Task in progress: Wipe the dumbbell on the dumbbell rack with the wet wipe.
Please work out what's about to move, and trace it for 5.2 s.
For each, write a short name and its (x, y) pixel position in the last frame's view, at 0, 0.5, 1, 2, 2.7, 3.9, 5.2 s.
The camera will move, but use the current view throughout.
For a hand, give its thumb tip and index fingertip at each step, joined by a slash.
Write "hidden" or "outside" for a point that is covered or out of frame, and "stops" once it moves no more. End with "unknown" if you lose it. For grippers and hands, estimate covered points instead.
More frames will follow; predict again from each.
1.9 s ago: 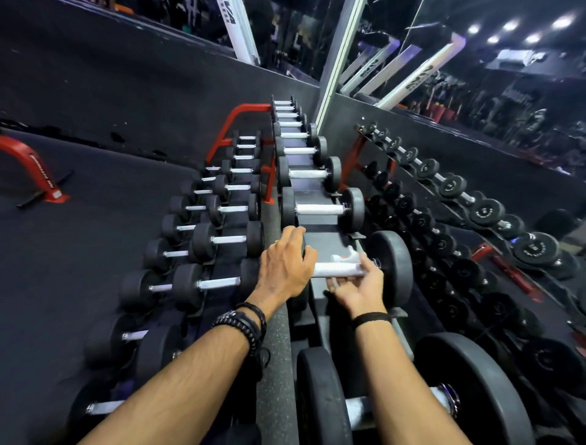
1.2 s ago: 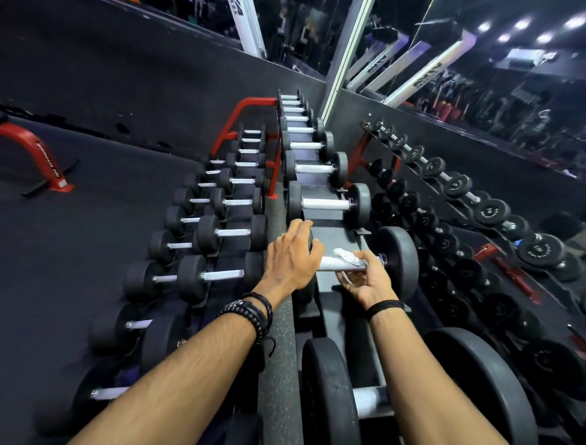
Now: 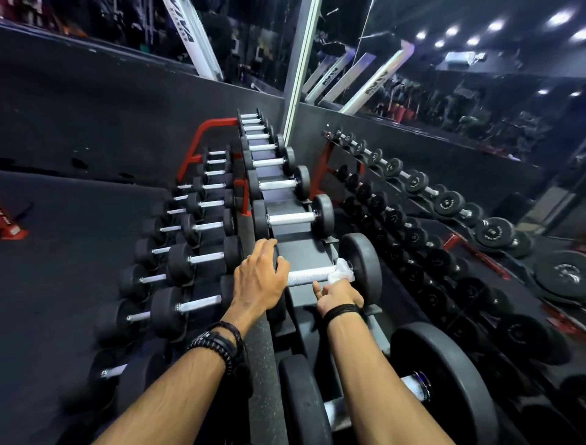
white wet wipe: (341, 272) (335, 273) (339, 273) (350, 275) hidden (324, 267) hidden
left hand: (279, 257)/(274, 244) (279, 257)/(274, 245) (279, 257)/(275, 246) (280, 257)/(275, 243) (280, 256)/(274, 243) (279, 277)/(267, 245) outside
right hand: (341, 273)/(335, 285) (320, 269)/(335, 261) (318, 283)/(330, 274) (293, 279)/(344, 275) (323, 280)/(328, 263) (331, 260)/(331, 264) outside

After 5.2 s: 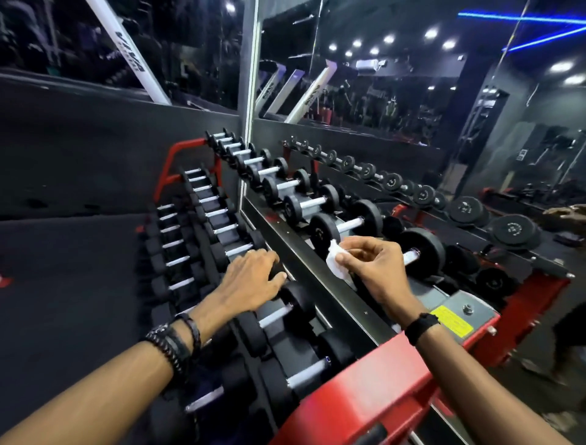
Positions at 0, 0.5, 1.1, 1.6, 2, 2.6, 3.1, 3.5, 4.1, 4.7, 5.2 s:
white wet wipe: (336, 260) (140, 228) (178, 180) (250, 186) (274, 184) (287, 185) (301, 197) (301, 199) (300, 200) (303, 203) (306, 205)
left hand: (281, 270)/(273, 259) (77, 238)/(82, 228) (125, 199)/(127, 196) (209, 190)/(217, 190) (249, 176)/(254, 178) (282, 181)/(284, 182) (283, 192)/(289, 186) (286, 188)/(292, 184) stops
right hand: (331, 255)/(334, 247) (139, 224)/(140, 223) (178, 176)/(179, 176) (252, 183)/(252, 181) (276, 181)/(276, 181) (289, 184)/(289, 183) (301, 200)/(298, 197) (300, 204)/(298, 202) stops

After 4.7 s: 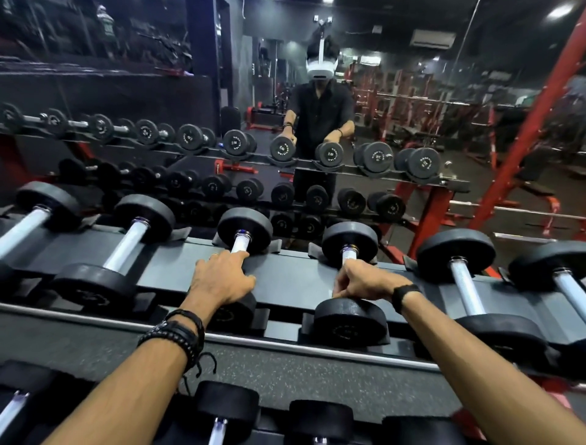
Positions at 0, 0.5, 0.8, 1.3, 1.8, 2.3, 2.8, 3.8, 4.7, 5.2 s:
white wet wipe: (347, 292) (354, 293) (359, 294) (340, 293) (336, 293) (332, 292) (348, 295) (342, 253) (360, 256) (360, 260)
right hand: (337, 299)/(340, 302) (340, 299)/(343, 301) (368, 311)/(366, 312) (349, 268)/(347, 290) (354, 256)/(345, 280) (338, 269)/(335, 286) (325, 301)/(329, 293) (342, 252)/(351, 255) (359, 268)/(356, 261) (363, 267)/(355, 263)

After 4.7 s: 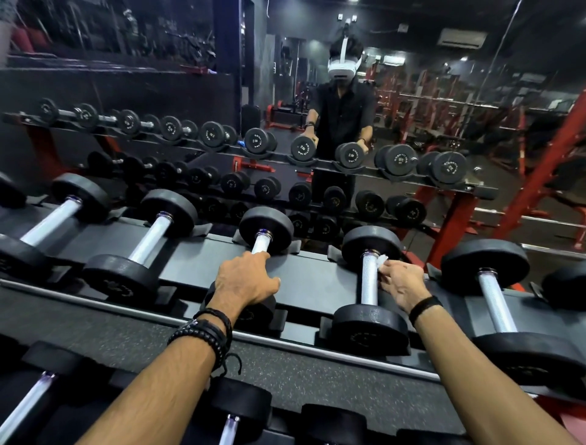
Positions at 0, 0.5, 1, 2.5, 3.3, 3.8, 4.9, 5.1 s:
white wet wipe: (382, 261) (383, 266) (360, 274) (380, 262) (380, 264) (381, 259) (366, 258) (368, 257)
right hand: (380, 274)/(378, 267) (385, 273)/(377, 269) (363, 257)/(355, 272) (380, 265)/(381, 273) (368, 264)/(371, 266) (380, 266)/(374, 265) (355, 251)/(380, 271) (363, 256)/(374, 280)

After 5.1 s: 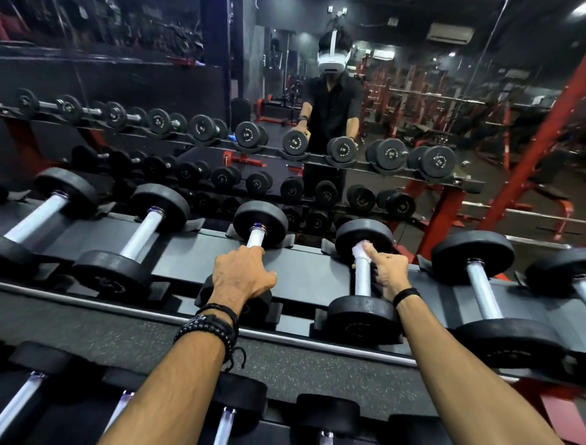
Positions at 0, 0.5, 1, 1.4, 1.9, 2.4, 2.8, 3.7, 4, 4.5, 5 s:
white wet wipe: (361, 250) (359, 251) (354, 254) (355, 250) (356, 249) (345, 258) (338, 271) (341, 257) (346, 260) (341, 268) (230, 266)
left hand: (270, 267)/(262, 247) (269, 267)/(262, 248) (271, 268)/(263, 248) (269, 268)/(262, 251) (270, 269)/(262, 253) (270, 268)/(260, 250) (273, 270)/(258, 254) (160, 297)/(136, 256) (160, 264)/(148, 233) (169, 257)/(162, 219) (165, 250)/(152, 234)
right hand: (356, 249)/(367, 272) (372, 243)/(376, 253) (368, 247)/(367, 249) (370, 252)/(372, 268) (368, 257)/(373, 258) (356, 247)/(351, 246) (347, 260)/(344, 260) (349, 271)/(344, 268) (356, 270)/(344, 255) (339, 266)/(337, 261) (237, 274)/(236, 275)

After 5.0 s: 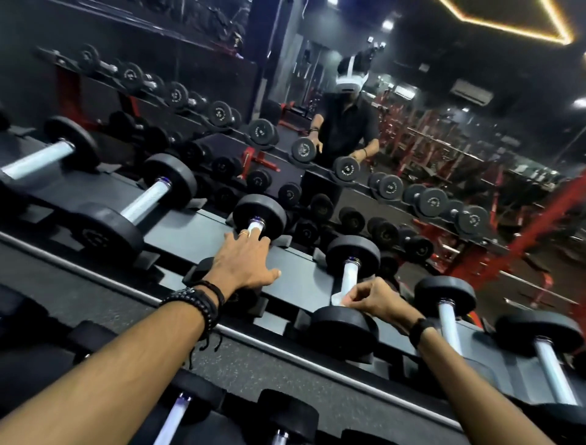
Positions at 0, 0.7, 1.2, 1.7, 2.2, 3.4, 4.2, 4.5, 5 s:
white wet wipe: (338, 298) (343, 303) hidden hidden hidden (342, 301) (346, 260) (342, 285) (360, 282)
right hand: (343, 308)/(346, 309) (337, 303)/(362, 308) (341, 307)/(359, 311) (358, 321)/(356, 322) (353, 280)/(346, 299) (350, 309)/(358, 300) (351, 266)/(352, 268) (351, 293)/(353, 294) (357, 294)/(355, 286)

